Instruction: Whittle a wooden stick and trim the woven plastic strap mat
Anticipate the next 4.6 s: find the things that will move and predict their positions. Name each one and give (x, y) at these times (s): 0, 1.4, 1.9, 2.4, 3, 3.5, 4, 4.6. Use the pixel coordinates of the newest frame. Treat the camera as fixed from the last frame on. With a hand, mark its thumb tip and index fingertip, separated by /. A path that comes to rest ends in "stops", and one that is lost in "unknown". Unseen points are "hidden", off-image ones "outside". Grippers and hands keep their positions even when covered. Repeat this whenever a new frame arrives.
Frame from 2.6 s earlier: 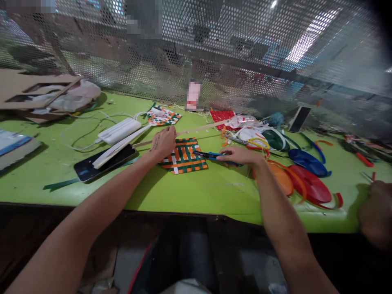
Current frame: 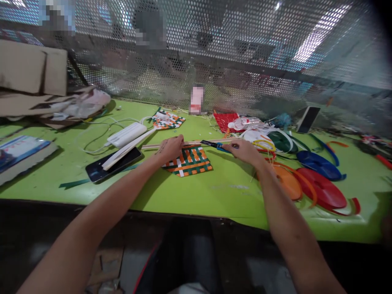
blue-handled cutting tool: (220, 146) (214, 148) (212, 149) stops
right hand: (222, 144)/(231, 152) (216, 149)/(226, 154) (213, 151)/(222, 157) (212, 152)/(222, 159) stops

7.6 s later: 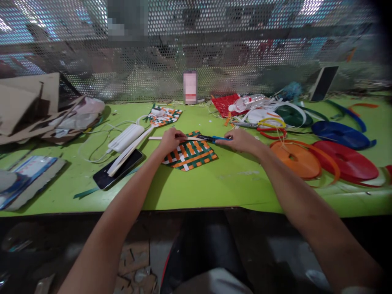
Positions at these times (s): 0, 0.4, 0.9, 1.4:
left hand: (184, 138)/(186, 139) (184, 137)/(186, 138) (183, 136)/(186, 138) (161, 115)/(170, 113)

